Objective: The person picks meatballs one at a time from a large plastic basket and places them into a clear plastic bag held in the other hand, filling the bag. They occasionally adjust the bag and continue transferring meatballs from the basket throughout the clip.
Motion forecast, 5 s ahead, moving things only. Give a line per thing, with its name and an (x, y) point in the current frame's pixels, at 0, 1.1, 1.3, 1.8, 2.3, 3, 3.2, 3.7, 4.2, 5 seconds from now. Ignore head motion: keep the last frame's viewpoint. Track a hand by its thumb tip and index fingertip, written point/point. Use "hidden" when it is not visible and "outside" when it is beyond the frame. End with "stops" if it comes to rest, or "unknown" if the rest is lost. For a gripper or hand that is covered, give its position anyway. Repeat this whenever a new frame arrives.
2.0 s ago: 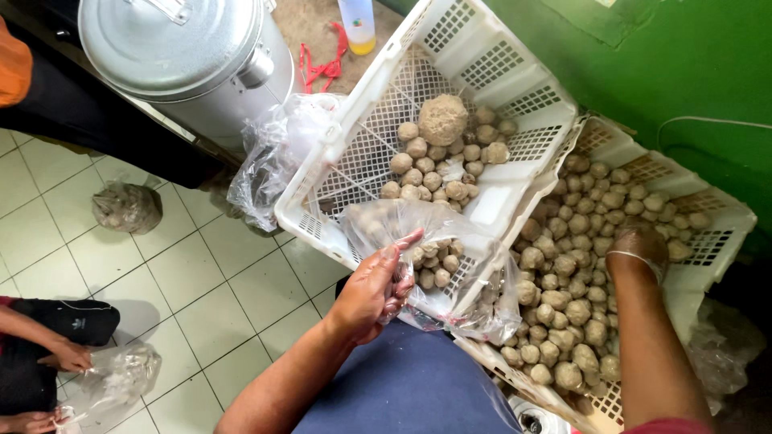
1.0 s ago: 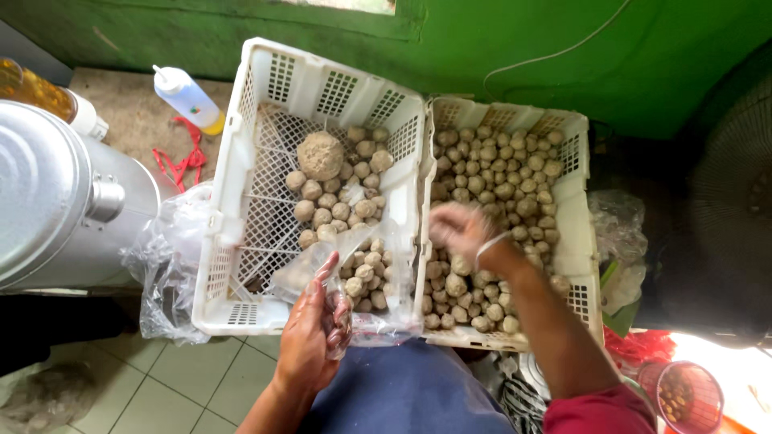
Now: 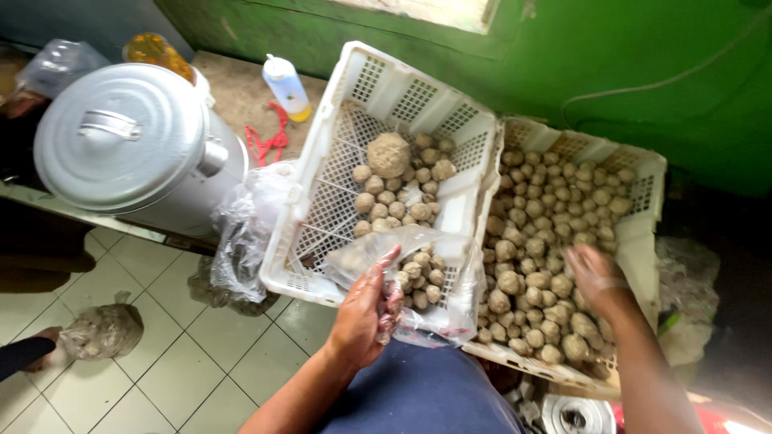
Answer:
small meatball: hidden hidden (603, 343) (593, 321) (583, 299) hidden hidden hidden hidden hidden
left hand: (378, 269)/(399, 248) (386, 259)/(406, 238) (386, 259)/(405, 238) (380, 258)/(402, 240) (375, 261)/(397, 243) (362, 265)/(382, 248) (360, 263)/(379, 244) (372, 263)/(389, 244) (366, 264)/(384, 245) (361, 261)/(382, 243)
right hand: (567, 252)/(571, 256) (583, 301)/(581, 302) (587, 305)/(595, 312) (600, 331)/(593, 333) (596, 294)/(598, 283) (499, 223)/(494, 220) (544, 207)/(549, 203) (430, 304)/(411, 273) (521, 202)/(523, 199) (516, 190)/(507, 172)

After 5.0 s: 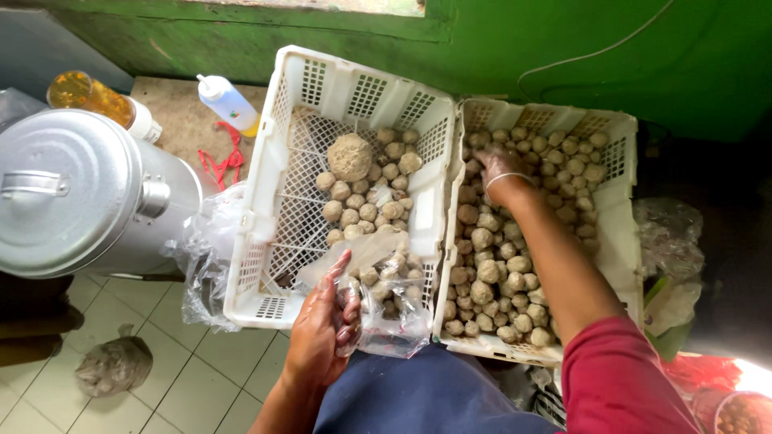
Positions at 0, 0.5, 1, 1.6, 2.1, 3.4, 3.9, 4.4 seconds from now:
clear plastic bag of meatballs: (382, 289) (369, 290) (349, 282) (364, 295) (351, 293) (388, 274) stops
left hand: (324, 279)/(347, 254) (319, 276)/(346, 252) (323, 276)/(351, 254) (323, 278)/(353, 256) (308, 284)/(339, 265) (364, 278)/(379, 267) (357, 283)/(375, 266) (364, 282)/(381, 258)
right hand: (485, 171)/(473, 153) (429, 269)/(419, 248) (372, 282)/(370, 273) (482, 289)/(463, 276) (360, 297)/(359, 268) (467, 225)/(460, 214) (505, 182)/(499, 167) (460, 250)/(446, 236)

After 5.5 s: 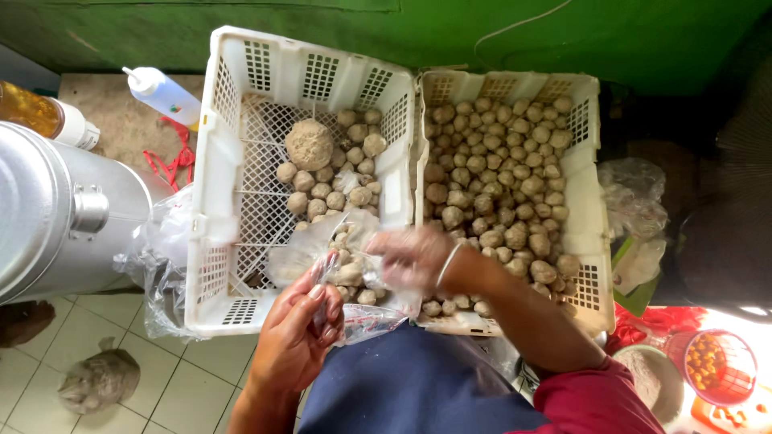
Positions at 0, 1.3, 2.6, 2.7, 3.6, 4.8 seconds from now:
left hand: (319, 291)/(335, 257) (314, 300)/(335, 260) (309, 297)/(329, 254) (311, 293)/(332, 252) (288, 303)/(317, 259) (289, 302)/(321, 258)
right hand: (397, 253)/(381, 236) (456, 177)/(456, 175) (526, 185)/(516, 174) (526, 186)/(507, 175) (445, 193)/(443, 195) (340, 316)/(314, 280)

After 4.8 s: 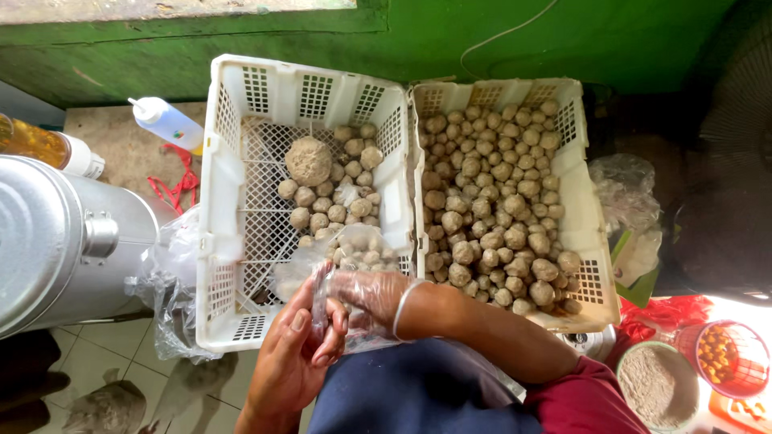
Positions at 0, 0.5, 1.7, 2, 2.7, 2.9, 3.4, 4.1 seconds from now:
clear plastic bag of meatballs: (352, 265) (338, 275) (293, 304) (295, 301) (315, 294) (316, 296) (333, 289) (338, 280)
left hand: (299, 311)/(327, 267) (312, 320)/(333, 272) (329, 374)/(343, 311) (337, 353)/(344, 292) (374, 326)/(359, 277) (371, 327)/(359, 279) (367, 332)/(355, 284) (357, 327)/(353, 277)
right hand: (349, 324)/(322, 290) (442, 284)/(434, 263) (495, 288)/(501, 284) (471, 286)/(479, 282) (465, 292)/(467, 282) (464, 292)/(465, 282) (465, 297)/(466, 286) (465, 298)/(466, 287)

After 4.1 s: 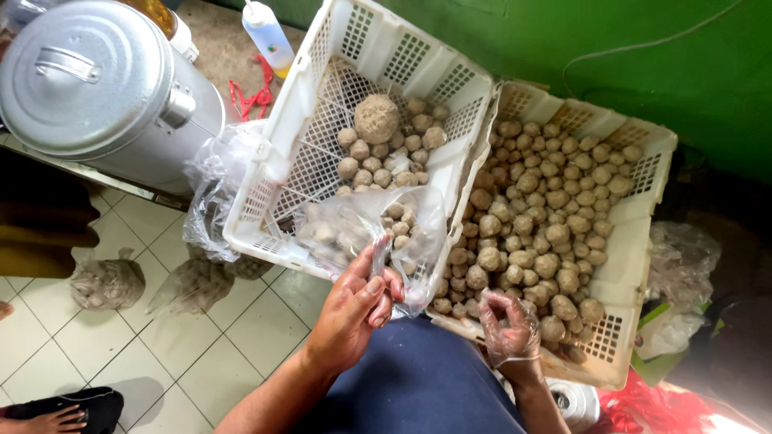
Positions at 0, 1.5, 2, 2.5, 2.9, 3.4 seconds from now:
clear plastic bag of meatballs: (374, 233) (374, 203) (380, 200) (368, 203) (352, 211) (346, 208)
left hand: (377, 281)/(388, 237) (417, 254)/(392, 210) (431, 243)/(403, 203) (398, 232)/(382, 190) (405, 230)/(411, 211) (282, 108)/(277, 103)

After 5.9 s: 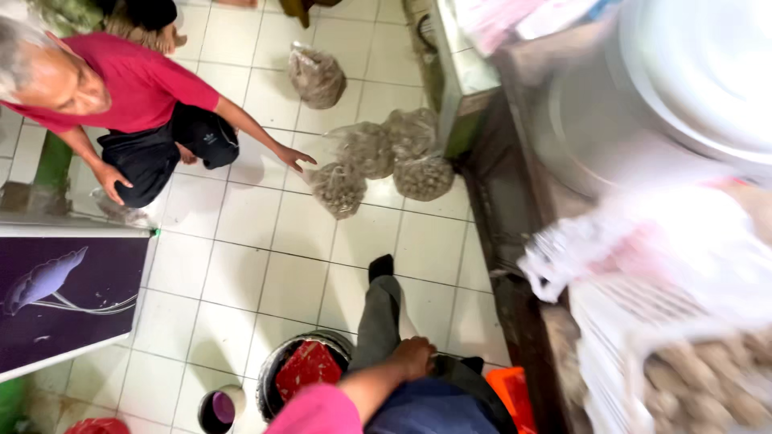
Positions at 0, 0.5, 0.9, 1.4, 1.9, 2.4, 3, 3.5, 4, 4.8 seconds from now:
left hand: (439, 359)/(438, 342) (523, 283)/(515, 264) outside (715, 413)/(730, 392) (700, 391)/(712, 375) (703, 392)/(710, 378) (722, 414)/(724, 401) (728, 417)/(729, 401) (726, 403)/(734, 388) (734, 414)/(726, 386)
right hand: (624, 415)/(629, 410) outside outside outside outside outside outside outside outside outside

